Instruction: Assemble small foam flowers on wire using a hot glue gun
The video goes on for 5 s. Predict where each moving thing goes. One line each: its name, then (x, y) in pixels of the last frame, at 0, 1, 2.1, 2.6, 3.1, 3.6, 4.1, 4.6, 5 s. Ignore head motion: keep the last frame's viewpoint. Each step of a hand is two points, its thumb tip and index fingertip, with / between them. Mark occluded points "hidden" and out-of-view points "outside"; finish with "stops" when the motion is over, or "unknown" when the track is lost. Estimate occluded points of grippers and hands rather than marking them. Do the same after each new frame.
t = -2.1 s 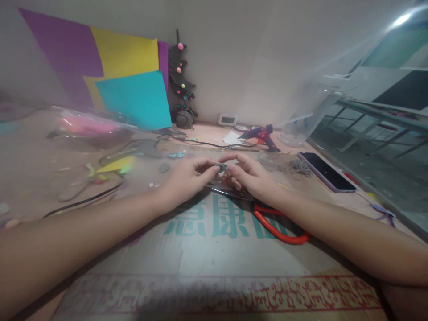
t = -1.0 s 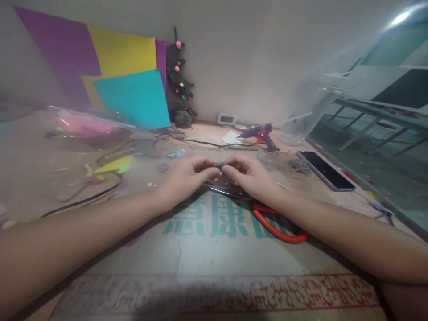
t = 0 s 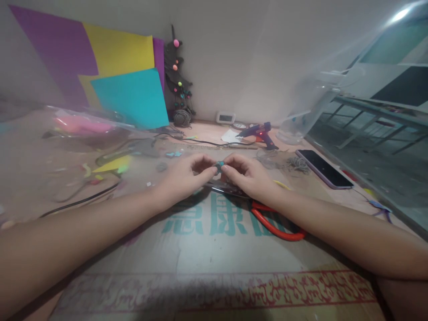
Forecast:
left hand: (217, 168)/(216, 169) (220, 169)/(219, 172) (217, 164)/(211, 177) (215, 165)/(212, 175) (217, 167)/(213, 174) (216, 171)/(216, 174) (217, 170)/(215, 174) (215, 161)/(213, 170) (212, 164)/(215, 166)

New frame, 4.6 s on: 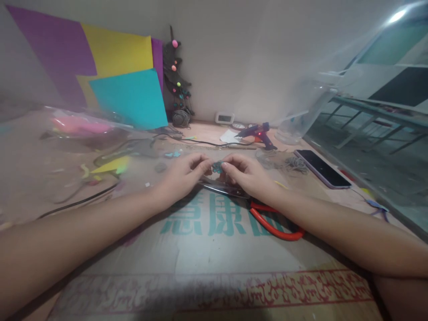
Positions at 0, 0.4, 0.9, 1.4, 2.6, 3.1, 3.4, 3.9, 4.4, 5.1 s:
left hand: (213, 161)/(212, 170) (211, 164)/(214, 166) (210, 167)/(210, 166) (210, 163)/(212, 163) (214, 170)/(210, 175) (215, 168)/(211, 174) (215, 168)/(210, 174) (215, 168)/(209, 174) (215, 171)/(210, 176) (215, 173)/(211, 177)

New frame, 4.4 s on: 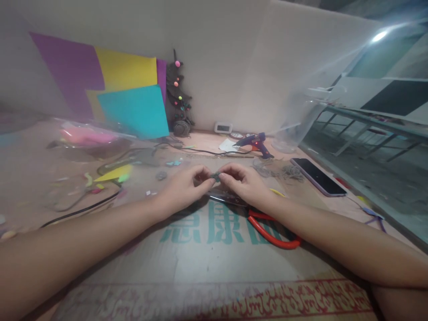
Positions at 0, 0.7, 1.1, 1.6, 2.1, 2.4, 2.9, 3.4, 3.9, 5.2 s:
right hand: (219, 176)/(217, 178) (219, 177)/(218, 180) (221, 170)/(220, 175) (227, 171)/(222, 168) (228, 173)/(222, 168) (231, 175)/(224, 169) (225, 170)/(222, 166) (228, 169)/(222, 167) (229, 170)/(223, 166) (221, 171)/(221, 175)

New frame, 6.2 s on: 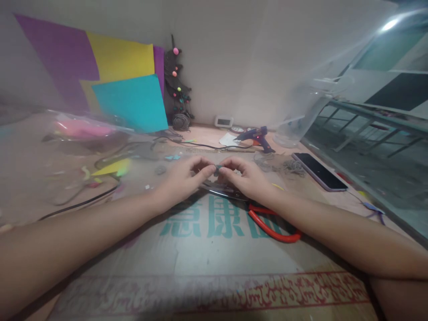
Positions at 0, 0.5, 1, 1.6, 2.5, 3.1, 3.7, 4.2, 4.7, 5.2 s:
left hand: (217, 169)/(214, 173) (216, 170)/(211, 177) (206, 160)/(208, 170) (209, 167)/(209, 167) (205, 167)/(207, 163) (209, 166)/(208, 162) (215, 174)/(217, 174) (216, 169)/(211, 175) stops
right hand: (219, 170)/(218, 173) (217, 173)/(217, 175) (219, 170)/(219, 173) (219, 169)/(220, 172) (219, 170)/(219, 173) (219, 170)/(219, 173) (221, 167)/(221, 171) (222, 163)/(221, 171) (261, 137)/(267, 148) (257, 146)/(257, 140)

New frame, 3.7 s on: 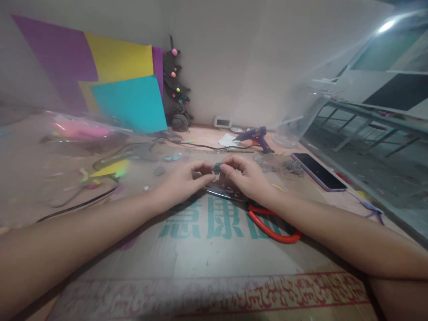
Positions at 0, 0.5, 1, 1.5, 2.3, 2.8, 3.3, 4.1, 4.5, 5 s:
blue hot glue gun: (254, 136) (254, 136) (254, 136) (255, 136) (263, 126) (254, 169) (251, 173) stops
left hand: (214, 175)/(216, 175) (215, 170)/(210, 175) (212, 170)/(208, 174) (212, 171)/(208, 175) (210, 166)/(207, 172) stops
right hand: (220, 167)/(220, 172) (221, 164)/(220, 171) (260, 138)/(266, 148) (256, 146)/(256, 140) (252, 135)/(249, 140) (240, 177)/(243, 174) (239, 178)/(248, 179) stops

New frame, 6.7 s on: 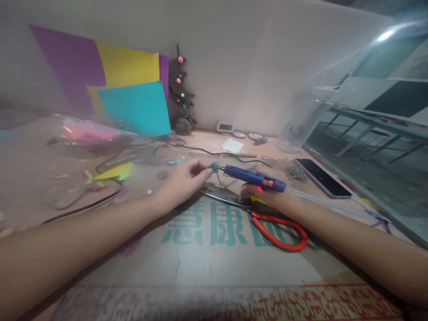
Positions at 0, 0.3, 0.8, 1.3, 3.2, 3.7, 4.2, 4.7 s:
blue hot glue gun: (255, 179) (255, 179) (254, 178) (255, 178) (252, 140) stops
left hand: (212, 170)/(207, 176) (213, 171)/(207, 177) (213, 170)/(207, 176) (213, 172)/(208, 177) (213, 171)/(208, 177) (208, 163)/(205, 168) (209, 165)/(205, 170) (212, 167)/(207, 172)
right hand: (241, 185)/(252, 185) (241, 185)/(253, 185) (241, 184)/(252, 185) (241, 184)/(252, 185) (255, 147)/(260, 149) (213, 187)/(212, 166) (222, 170)/(220, 169) (214, 182)/(218, 167)

